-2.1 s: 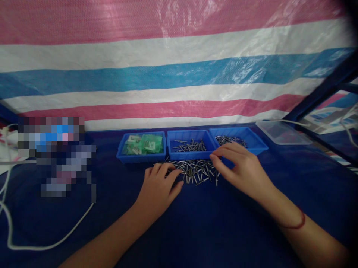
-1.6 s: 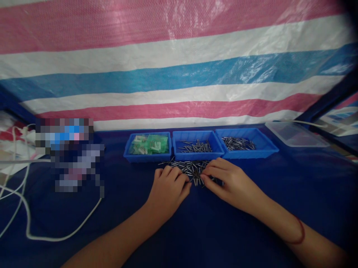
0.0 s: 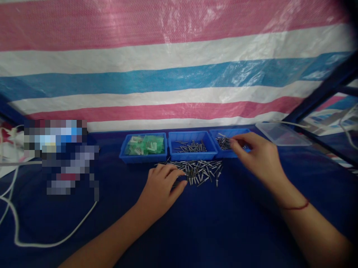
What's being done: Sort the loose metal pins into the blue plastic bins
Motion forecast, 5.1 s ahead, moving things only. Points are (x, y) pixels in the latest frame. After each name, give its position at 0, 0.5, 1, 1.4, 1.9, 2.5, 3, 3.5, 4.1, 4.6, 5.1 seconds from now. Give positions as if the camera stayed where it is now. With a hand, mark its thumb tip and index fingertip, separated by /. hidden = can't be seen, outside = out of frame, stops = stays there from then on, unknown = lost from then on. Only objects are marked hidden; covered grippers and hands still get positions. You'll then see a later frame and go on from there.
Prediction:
thin metal pin: hidden hidden hidden (187, 175) (193, 177) (190, 182) (195, 163) hidden hidden hidden hidden
left hand: (185, 182)/(185, 176) (180, 182)/(182, 182) (184, 179)/(185, 180) (188, 178)/(189, 173) (191, 180)/(193, 180) (194, 186)/(193, 187) (188, 184)/(188, 175) (183, 186)/(185, 180) (184, 179)/(186, 178) (188, 182)/(189, 181) (191, 186)/(190, 183)
right hand: (233, 142)/(232, 144) (227, 146)/(226, 147) (195, 178)/(194, 178) (190, 183)/(189, 184) (196, 180)/(196, 181) (196, 183)/(192, 185) (203, 168)/(202, 171) (227, 144)/(229, 145) (192, 183)/(188, 182) (193, 181)/(192, 183) (198, 180)/(197, 184)

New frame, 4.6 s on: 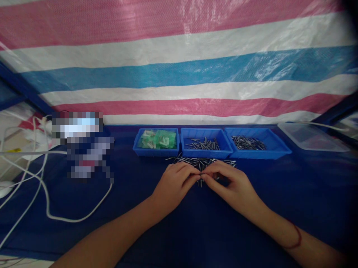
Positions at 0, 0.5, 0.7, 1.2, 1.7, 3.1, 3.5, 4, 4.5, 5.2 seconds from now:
thin metal pin: (201, 174) (203, 176) (200, 174) (217, 146) (266, 135) hidden hidden hidden hidden hidden
thin metal pin: hidden hidden hidden hidden hidden hidden (195, 173) (196, 175) (219, 143) hidden
left hand: (200, 177)/(200, 177) (203, 182)/(201, 179) (200, 178)/(199, 176) (193, 175)/(194, 167) (190, 173)/(194, 173) (195, 180)/(190, 162) (196, 179)/(199, 173) (199, 180)/(198, 178) (193, 181)/(186, 160) (180, 180)/(183, 177)
right hand: (205, 177)/(203, 179) (210, 176)/(209, 181) (210, 176)/(210, 180) (226, 154)/(224, 158) (275, 134)/(274, 140) (203, 172)/(191, 167) (200, 175)/(195, 174) (202, 174)/(199, 175) (230, 152)/(228, 149) (245, 143)/(243, 146)

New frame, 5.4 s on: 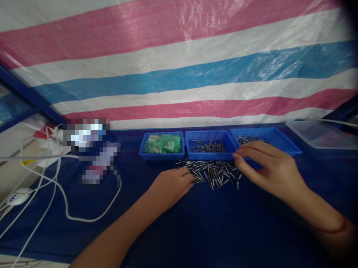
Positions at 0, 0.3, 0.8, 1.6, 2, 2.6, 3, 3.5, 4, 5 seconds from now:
thin metal pin: hidden hidden (204, 179) (206, 169) hidden hidden hidden hidden hidden hidden
thin metal pin: hidden hidden hidden (220, 200) (220, 200) (222, 193) (220, 187) (210, 177) (207, 183) (211, 174)
left hand: (192, 186)/(192, 185) (200, 188)/(199, 186) (204, 183)/(203, 182) (204, 180)/(202, 172) (217, 207)/(219, 198) (204, 188)/(208, 183) (201, 186)/(204, 181) (207, 187)/(208, 180) (213, 190)/(212, 186) (205, 175)/(203, 173)
right hand: (236, 160)/(236, 159) (212, 185)/(209, 183) (210, 181)/(206, 182) (220, 171)/(216, 172) (270, 139)/(273, 141) (226, 189)/(230, 188) (227, 189)/(227, 194) (221, 183)/(211, 181) (212, 185)/(208, 189) (222, 177)/(217, 176)

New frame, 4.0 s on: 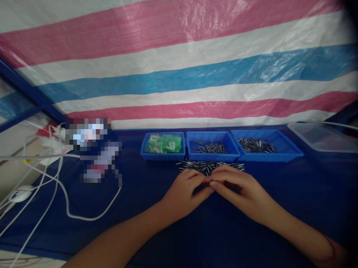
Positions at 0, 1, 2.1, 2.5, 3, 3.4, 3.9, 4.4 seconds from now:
thin metal pin: (208, 183) (212, 174) hidden hidden hidden hidden hidden hidden
left hand: (213, 190)/(212, 186) (205, 176)/(204, 173) (202, 182)/(201, 179) (202, 187)/(199, 184) (204, 181)/(203, 181) (208, 182)/(209, 186) (211, 187)/(211, 186) (209, 183)/(207, 180)
right hand: (213, 186)/(209, 190) (223, 177)/(218, 176) (219, 181)/(218, 184) (215, 188)/(212, 190) (214, 186)/(208, 185) (215, 185)/(209, 184) (216, 184)/(214, 185) (218, 180)/(215, 183)

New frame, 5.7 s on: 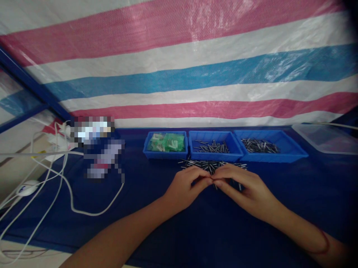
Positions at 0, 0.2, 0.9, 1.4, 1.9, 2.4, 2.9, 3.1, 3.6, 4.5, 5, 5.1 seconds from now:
thin metal pin: hidden hidden hidden hidden hidden (216, 174) (212, 173) (213, 168) hidden hidden hidden hidden
left hand: (212, 181)/(213, 182) (214, 185)/(216, 185) (214, 184)/(210, 178) (208, 187)/(208, 186) (214, 187)/(216, 187) (211, 180)/(212, 176) (209, 177)/(209, 176) (207, 177)/(209, 169) (202, 182)/(204, 176) (208, 180)/(209, 178) stops
right hand: (219, 185)/(214, 182) (220, 183)/(214, 180) (223, 176)/(216, 177) (265, 143)/(265, 144) (214, 188)/(203, 182) (223, 174)/(222, 175) (222, 178)/(218, 177) (227, 172)/(222, 173) unknown

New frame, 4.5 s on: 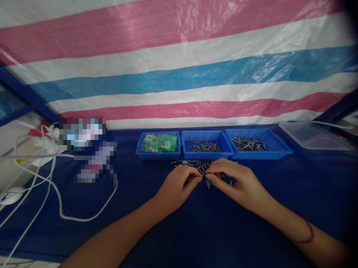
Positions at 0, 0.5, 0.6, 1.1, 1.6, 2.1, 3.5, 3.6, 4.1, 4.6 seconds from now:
thin metal pin: hidden hidden hidden hidden hidden hidden (210, 158) (223, 146) (253, 136) hidden
left hand: (200, 179)/(200, 178) (201, 179)/(202, 177) (201, 179)/(201, 176) (186, 185)/(187, 178) (186, 181)/(189, 176) (191, 179)/(190, 179) (202, 186)/(199, 175) (200, 189)/(198, 177) (195, 181)/(198, 174) (193, 170)/(199, 174)
right hand: (211, 177)/(207, 179) (212, 178)/(207, 178) (214, 175)/(209, 176) (254, 140)/(255, 141) (220, 165)/(219, 164) (207, 180)/(205, 178) (220, 164)/(216, 163) (232, 153)/(229, 153) (261, 138)/(261, 143) (211, 173)/(209, 168)

